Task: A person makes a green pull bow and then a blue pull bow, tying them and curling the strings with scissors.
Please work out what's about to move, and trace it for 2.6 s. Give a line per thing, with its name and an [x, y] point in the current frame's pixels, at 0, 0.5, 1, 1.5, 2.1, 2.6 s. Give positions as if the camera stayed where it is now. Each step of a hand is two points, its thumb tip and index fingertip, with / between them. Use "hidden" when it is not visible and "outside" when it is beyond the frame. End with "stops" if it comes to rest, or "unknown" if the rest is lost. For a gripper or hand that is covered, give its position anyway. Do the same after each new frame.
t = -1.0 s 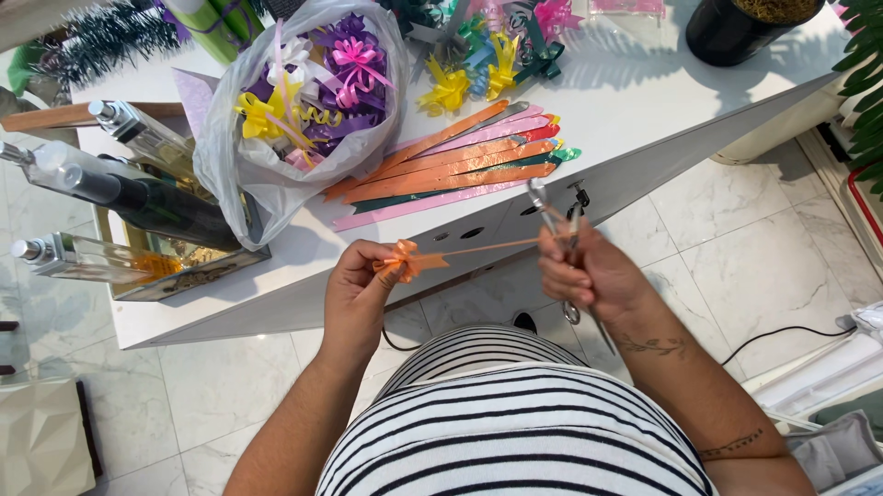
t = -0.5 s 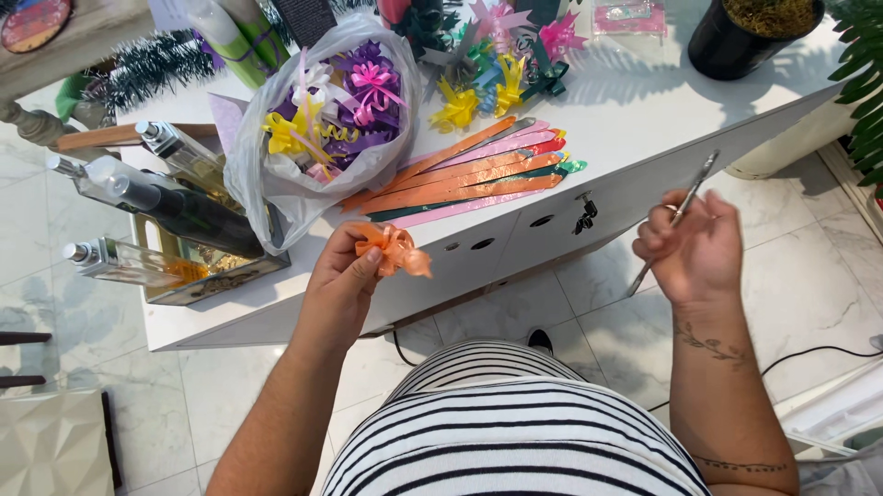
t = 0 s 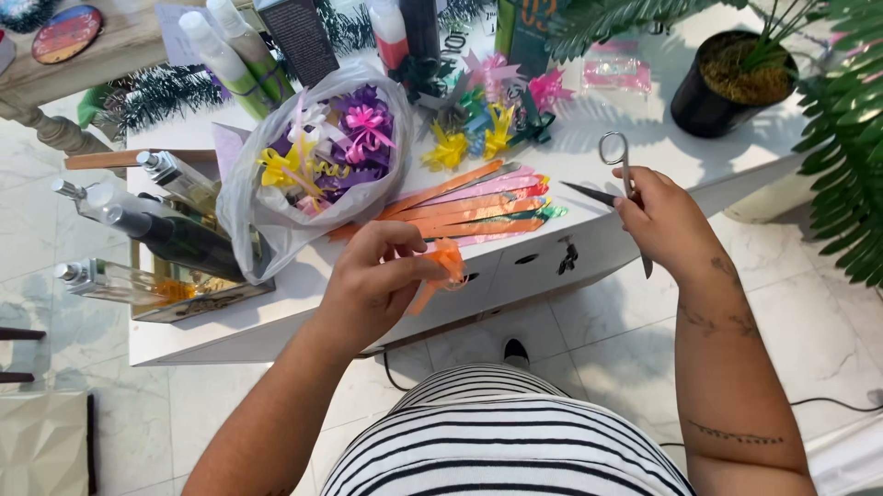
orange ribbon pull bow: [441, 263] [498, 150] [548, 159] [479, 163] [500, 161] [446, 132]
silver metal scissors: [631, 204] [632, 174] stops
left hand: [420, 257]/[439, 275] [469, 162]/[490, 152] [532, 174]/[532, 159] [470, 176]/[475, 169] [489, 178]/[494, 160] [436, 145]/[441, 134]
right hand: [622, 201]/[618, 176] [603, 168]/[596, 155] [576, 188]/[561, 143] [565, 191]/[555, 191] [521, 183]/[519, 177] [539, 246]/[525, 206]

